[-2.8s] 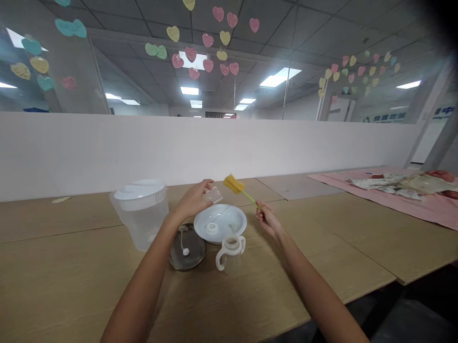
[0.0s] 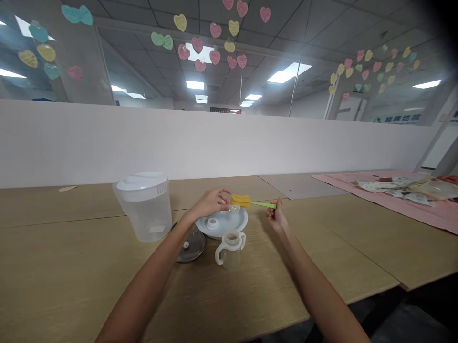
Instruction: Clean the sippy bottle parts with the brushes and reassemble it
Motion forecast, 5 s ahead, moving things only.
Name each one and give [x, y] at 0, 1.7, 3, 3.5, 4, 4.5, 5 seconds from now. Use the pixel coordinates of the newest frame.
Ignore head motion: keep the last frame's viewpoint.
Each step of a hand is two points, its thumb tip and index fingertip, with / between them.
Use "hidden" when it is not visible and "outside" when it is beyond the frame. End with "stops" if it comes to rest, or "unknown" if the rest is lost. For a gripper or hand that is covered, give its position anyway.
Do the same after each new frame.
white screw collar ring: [213, 223] [220, 220] [195, 239] stops
left hand: [231, 209]/[232, 195] [218, 226]/[218, 222] [195, 239]/[196, 230] [188, 241]/[186, 238] [188, 234]/[185, 233] unknown
right hand: [282, 194]/[274, 203] [279, 196]/[274, 203] [275, 198]/[272, 204] [273, 201]/[273, 206] [275, 204]/[275, 208] [274, 202]/[275, 207] [277, 201]/[278, 204]

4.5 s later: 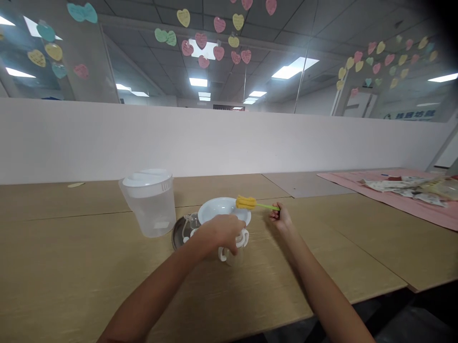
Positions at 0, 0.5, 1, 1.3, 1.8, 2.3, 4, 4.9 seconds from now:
yellow sponge brush with green handle: [257, 205] [263, 198] [262, 199] [261, 201] [263, 200] [254, 195] hidden hidden
clear sippy bottle with white handles: [238, 243] [241, 241] [240, 242] [240, 242] [245, 245] [218, 194] [247, 244] [232, 252]
thin wire straw brush: [231, 211] [231, 211] [231, 211] [231, 211] [231, 211] [231, 211] [231, 211] [216, 217]
right hand: [277, 200]/[278, 205] [280, 199]/[281, 202] [280, 199]/[280, 203] [281, 200]/[280, 203] [281, 200]/[281, 203] [279, 190]/[273, 199] [253, 220]/[258, 223] [228, 214]/[230, 216]

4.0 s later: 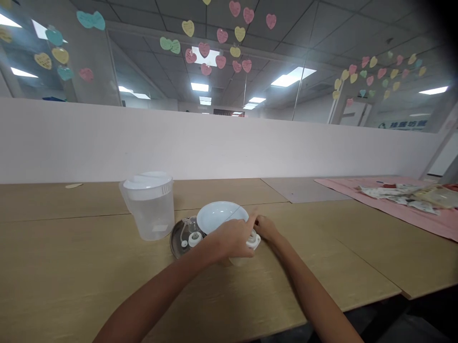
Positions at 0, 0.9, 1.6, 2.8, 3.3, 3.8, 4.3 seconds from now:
clear sippy bottle with white handles: [245, 249] [230, 256] stops
bottle straw with white weight and disc: [182, 233] [184, 235] [188, 216] [208, 228] [206, 225] [199, 216] [203, 219]
thin wire straw brush: [230, 214] [221, 222] [225, 194] [213, 200] [211, 207] hidden hidden
left hand: [253, 251]/[258, 218] [187, 231]/[187, 233] [186, 212]/[187, 208] [214, 227]/[219, 224] [210, 223]/[214, 227] [207, 220]/[211, 223] [211, 219]/[215, 222]
right hand: [251, 224]/[256, 228] [226, 218]/[228, 221] [226, 197]/[224, 190] [219, 202]/[214, 205] [216, 209]/[211, 212] [202, 212]/[200, 216] [203, 214]/[212, 222]

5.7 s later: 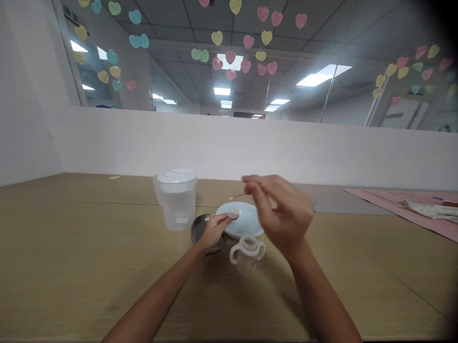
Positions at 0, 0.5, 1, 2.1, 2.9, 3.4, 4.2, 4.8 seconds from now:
white screw collar ring: hidden hidden [217, 235] [213, 230] [216, 224] [217, 214] [226, 215] [226, 217]
clear silicone nipple: hidden hidden hidden [243, 194] [238, 213] [241, 221] [228, 211] [227, 214]
bottle straw with white weight and disc: [229, 216] [228, 215] [226, 210] [252, 212] [252, 236] [251, 242] stops
thin wire straw brush: [239, 194] [255, 204] [242, 223] stops
left hand: [234, 217]/[238, 217] [232, 216]/[234, 216] [226, 215]/[226, 214] [208, 228]/[207, 215] [210, 218]/[206, 211] [214, 215]/[212, 207] [224, 213]/[225, 211] [225, 215]/[224, 215]
right hand: [243, 192]/[233, 193] [256, 198]/[254, 196] [228, 214]/[226, 213] [250, 200]/[246, 199] [246, 222]/[239, 217] [238, 223]/[242, 221] [225, 213]/[225, 209] [223, 214]/[222, 213]

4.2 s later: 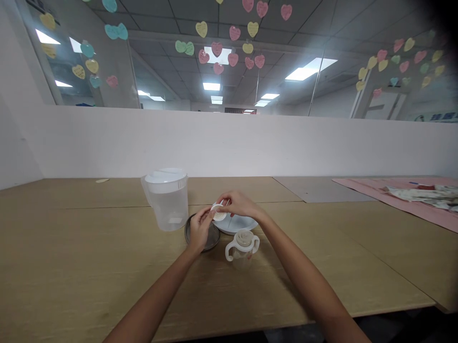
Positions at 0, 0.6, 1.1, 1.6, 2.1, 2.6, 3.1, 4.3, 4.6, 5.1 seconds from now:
white screw collar ring: [218, 212] [218, 215] [218, 217] [214, 214] [211, 216] [212, 212] [211, 210] [207, 207] [210, 205] [213, 205]
clear silicone nipple: [220, 209] [219, 211] [219, 214] [215, 213] [213, 215] [214, 212] [212, 211] [206, 206] [214, 204] [215, 202]
left hand: [216, 211]/[217, 209] [217, 213]/[217, 213] [218, 213]/[216, 215] [212, 211]/[211, 210] [212, 213]/[210, 213] [211, 212]/[211, 207] [209, 210]/[208, 207] [210, 210]/[210, 206] [208, 207]/[211, 202] [212, 208]/[215, 202]
right hand: [217, 210]/[217, 207] [215, 212]/[215, 211] [216, 214]/[215, 212] [214, 209]/[210, 209] [212, 212]/[210, 211] [217, 212]/[211, 206] [215, 210]/[209, 205] [215, 207]/[211, 203] [215, 205]/[213, 204] [218, 198]/[215, 201]

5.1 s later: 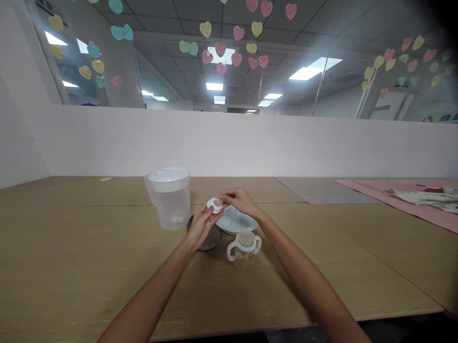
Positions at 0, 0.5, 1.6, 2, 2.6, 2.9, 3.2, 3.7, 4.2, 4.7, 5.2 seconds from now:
clear dome bottle cap: hidden hidden [207, 221] [207, 221] [207, 221] [207, 221] [207, 221] [210, 217] [197, 203] [240, 225] [242, 224]
white screw collar ring: [215, 205] [227, 203] [240, 232] stops
clear sippy bottle with white handles: [244, 250] [244, 250] [240, 246] [239, 244] [238, 243] [239, 243] [238, 241] [237, 241] [237, 242] [239, 241] [241, 241]
clear silicone nipple: [218, 202] [230, 198] [240, 226] stops
left hand: [214, 207]/[217, 202] [219, 214]/[214, 199] [239, 244]/[239, 218] [240, 244]/[236, 216] [241, 245]/[237, 218] [241, 247]/[238, 218] [238, 246]/[237, 218] [215, 217]/[212, 202] [205, 208]/[193, 195] [243, 234]/[241, 214] [243, 233]/[240, 213]
right hand: [220, 197]/[218, 201] [228, 194]/[227, 197] [248, 217]/[236, 230] [238, 226]/[240, 224] [235, 233]/[237, 224] [242, 239]/[243, 229] [237, 239]/[242, 228] [236, 237]/[239, 227] [235, 240]/[241, 214] [238, 238]/[242, 211] [235, 235]/[241, 212]

